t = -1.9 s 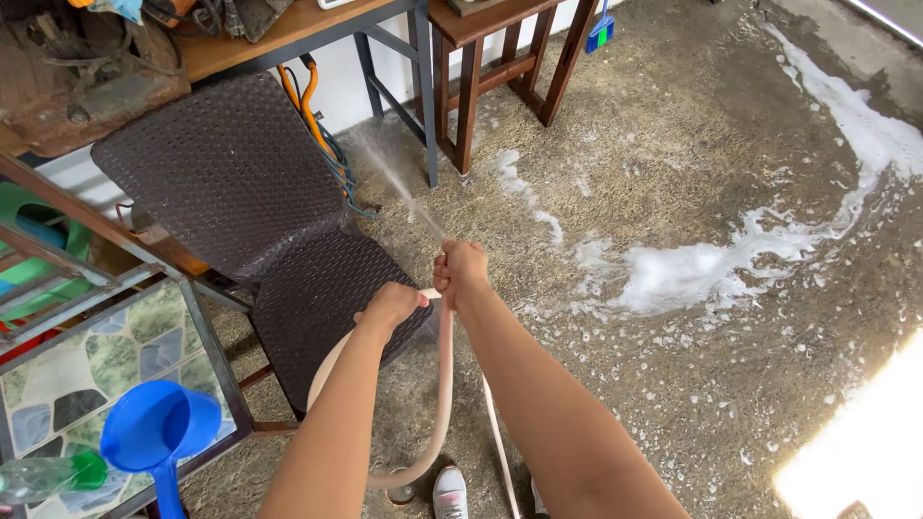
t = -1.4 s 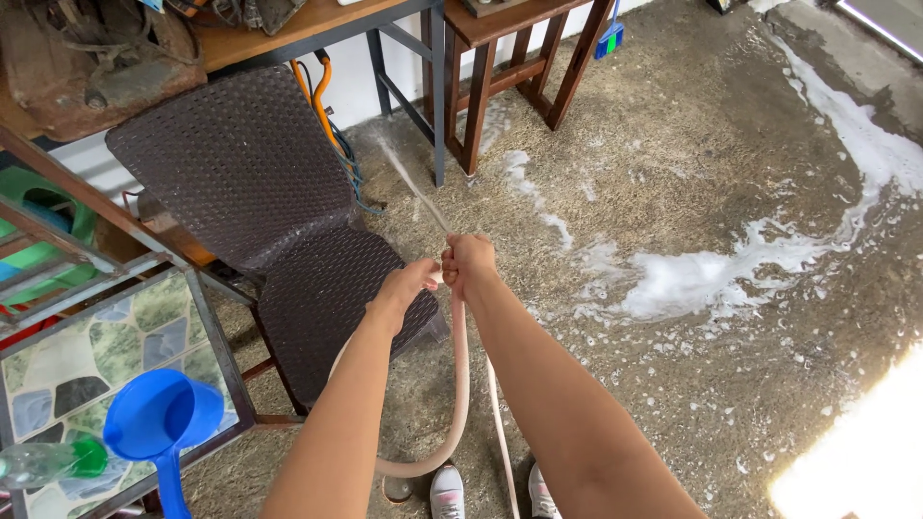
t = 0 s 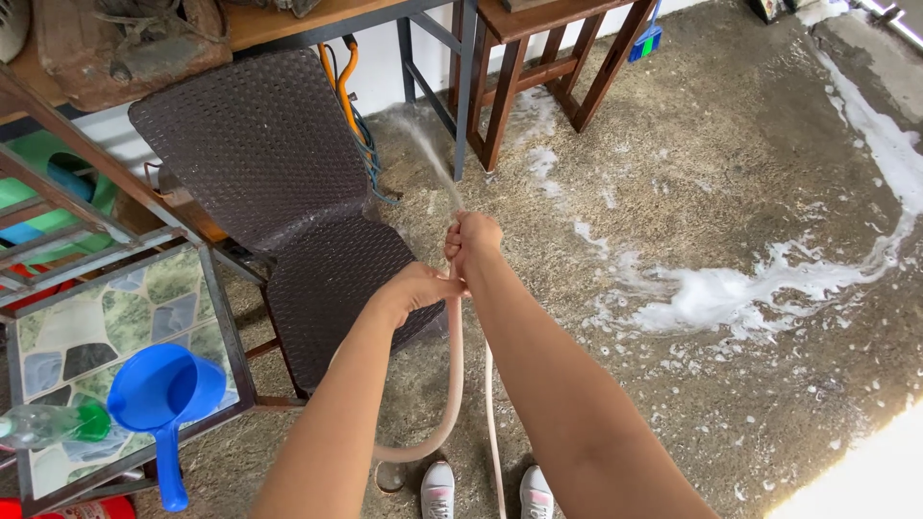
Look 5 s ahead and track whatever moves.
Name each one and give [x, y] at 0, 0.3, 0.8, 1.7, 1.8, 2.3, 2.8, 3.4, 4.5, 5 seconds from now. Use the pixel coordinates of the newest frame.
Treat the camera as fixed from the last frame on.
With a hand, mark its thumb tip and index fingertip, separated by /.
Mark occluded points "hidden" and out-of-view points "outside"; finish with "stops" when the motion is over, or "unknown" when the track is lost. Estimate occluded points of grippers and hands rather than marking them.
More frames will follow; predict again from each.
pale pink garden hose: [443, 432] [435, 418] [433, 415] [434, 414] [436, 415] [426, 409] [419, 412] [411, 444] outside outside
left hand: [469, 292]/[449, 289] [470, 278]/[461, 303] [458, 277]/[452, 301] [459, 279]/[446, 304] [459, 278]/[446, 305] [455, 278]/[440, 303] [452, 282]/[436, 306] [451, 329]/[443, 329] [525, 484]/[509, 451] [423, 512]/[416, 477]
right hand: [461, 214]/[464, 218] [465, 212]/[459, 218] [461, 213]/[459, 216] [438, 220]/[440, 224] [437, 217]/[439, 221] [439, 213]/[441, 218] [435, 216]/[439, 220] [442, 248]/[446, 250] [524, 361]/[530, 374] [517, 486]/[517, 497]

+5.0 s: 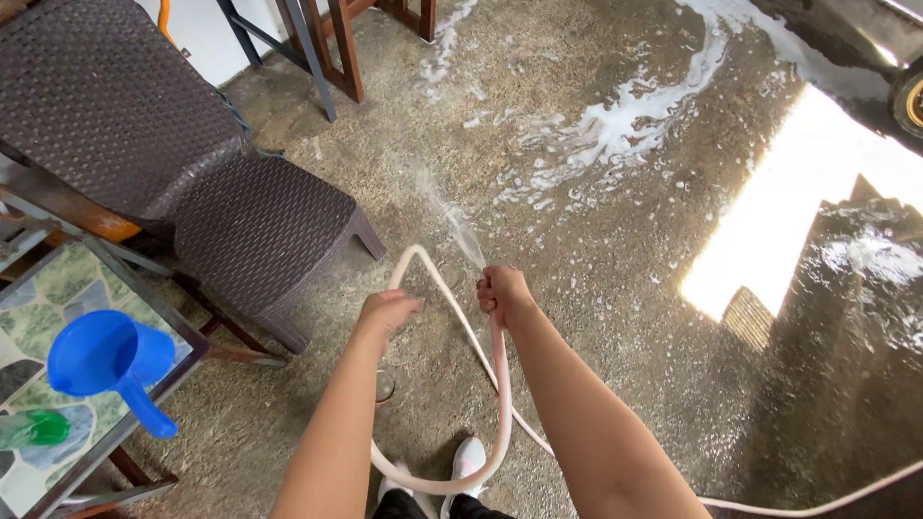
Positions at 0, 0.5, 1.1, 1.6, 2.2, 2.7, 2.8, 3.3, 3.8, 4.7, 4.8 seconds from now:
pale pink garden hose: [476, 477] outside outside outside outside outside outside outside outside outside outside
left hand: [423, 308]/[410, 298] [354, 352]/[348, 340] [324, 454]/[319, 436] outside/[367, 503] outside outside/[371, 507] [366, 515]/[371, 485] [339, 442]/[346, 422] [323, 427]/[328, 419] [338, 453]/[346, 439] [344, 458]/[350, 441]
right hand: [487, 269]/[489, 273] [463, 334]/[461, 340] [467, 446]/[467, 454] outside outside outside outside [481, 460]/[478, 456] [424, 438]/[429, 432] [473, 422]/[480, 419] [477, 418]/[485, 414]

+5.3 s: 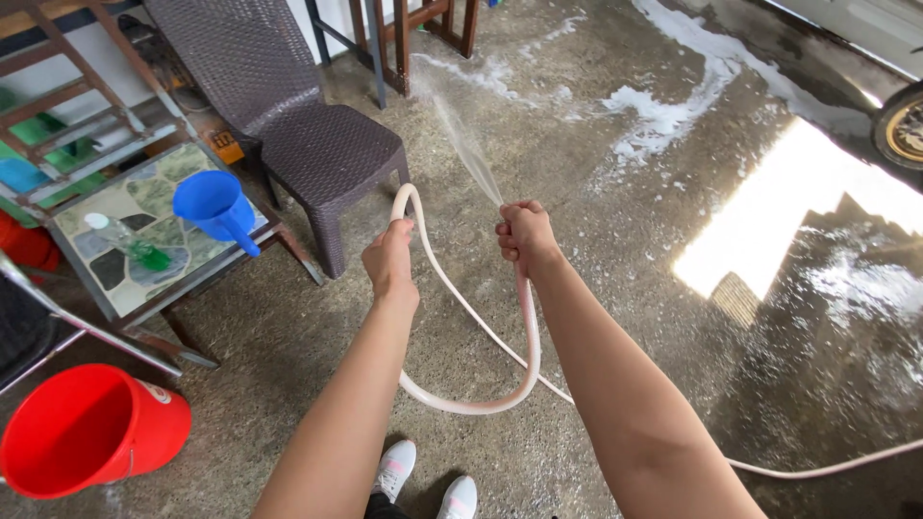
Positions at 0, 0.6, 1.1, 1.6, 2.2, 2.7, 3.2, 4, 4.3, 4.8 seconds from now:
pale pink garden hose: [503, 404] [516, 395] [511, 372] [502, 311] [529, 261] [570, 244] [565, 225] [538, 173] [534, 168] [535, 164]
left hand: [409, 222]/[408, 229] [413, 224]/[413, 233] [411, 210]/[409, 216] [414, 167]/[416, 177] [432, 139]/[431, 148] [475, 134]/[471, 147] [467, 114]/[466, 125] [464, 62]/[467, 70] [466, 58]/[470, 68] [470, 62]/[475, 70]
right hand: [503, 208]/[509, 207] [510, 197]/[517, 198] [493, 185]/[501, 185] [468, 143]/[472, 142] [480, 114]/[485, 115] [506, 122]/[507, 125] [521, 103]/[523, 102] [515, 72]/[520, 74] stops

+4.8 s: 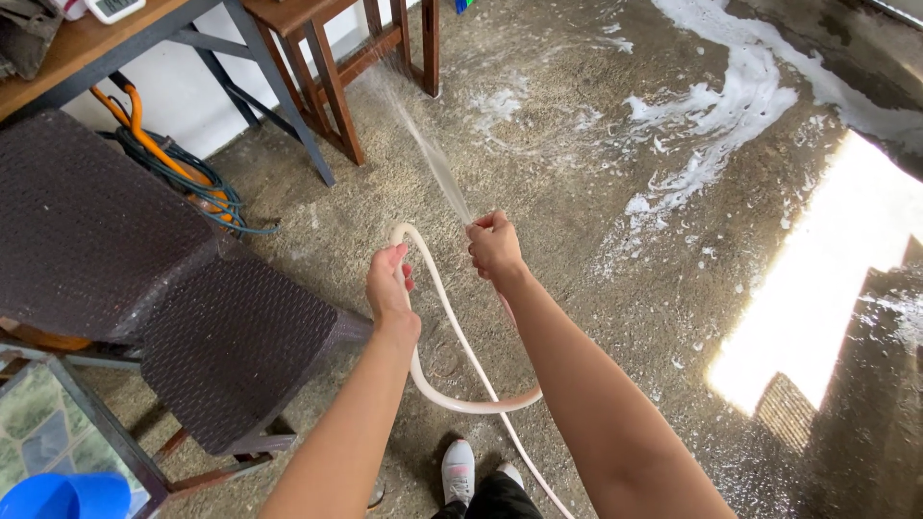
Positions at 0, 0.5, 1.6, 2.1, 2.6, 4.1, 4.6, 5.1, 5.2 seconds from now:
pale pink garden hose: [505, 404] [527, 411] [570, 383] [570, 391] [563, 375] [503, 321] stops
left hand: [393, 249]/[405, 244] [400, 261]/[409, 254] [444, 235]/[449, 229] [440, 241]/[445, 231] [448, 242]/[452, 239] [439, 251]/[441, 250] [441, 256]/[443, 248] stops
right hand: [469, 228]/[476, 228] [478, 231]/[484, 231] [513, 206]/[521, 204] [514, 210]/[521, 208] [515, 204]/[507, 207] [462, 211]/[462, 208] stops

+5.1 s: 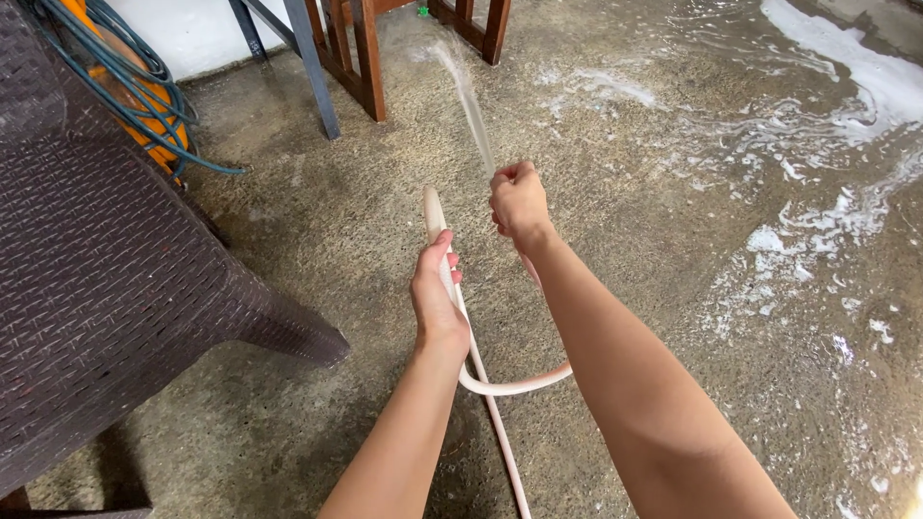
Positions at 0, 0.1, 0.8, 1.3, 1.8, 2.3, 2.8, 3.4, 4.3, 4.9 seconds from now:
pale pink garden hose: [525, 386] [524, 386] [520, 384] [515, 385] [517, 392] [524, 387] [507, 390] [488, 400] [512, 400] [530, 399]
left hand: [440, 242]/[448, 231] [440, 242]/[449, 230] [434, 248]/[443, 238] [434, 244]/[442, 235] [437, 249]/[444, 239] [437, 253]/[443, 245] [412, 264]/[422, 255] [383, 274]/[392, 266] [442, 267]/[440, 253] [460, 259]/[454, 248]
right hand: [495, 180]/[497, 177] [495, 179]/[495, 177] [475, 190]/[477, 186] [468, 189]/[472, 186] [466, 193]/[467, 188] [480, 186]/[480, 183] [436, 207]/[440, 202] [422, 209]/[425, 204] [482, 190]/[487, 185] [516, 193]/[519, 192]

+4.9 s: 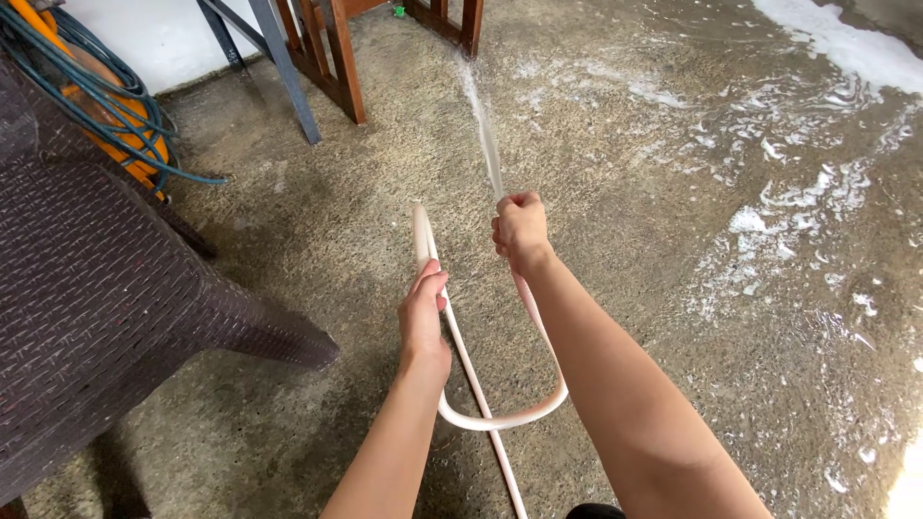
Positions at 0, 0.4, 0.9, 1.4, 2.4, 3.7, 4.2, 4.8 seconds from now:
pale pink garden hose: [522, 418] [506, 466] outside outside outside outside outside outside
left hand: [442, 277]/[438, 263] [419, 245]/[427, 243] [349, 328]/[358, 328] outside/[270, 465] outside outside outside outside
right hand: [501, 201]/[505, 198] [529, 229]/[530, 226] [582, 326]/[579, 327] [545, 477]/[540, 488] outside outside [150, 514]/[179, 481] outside

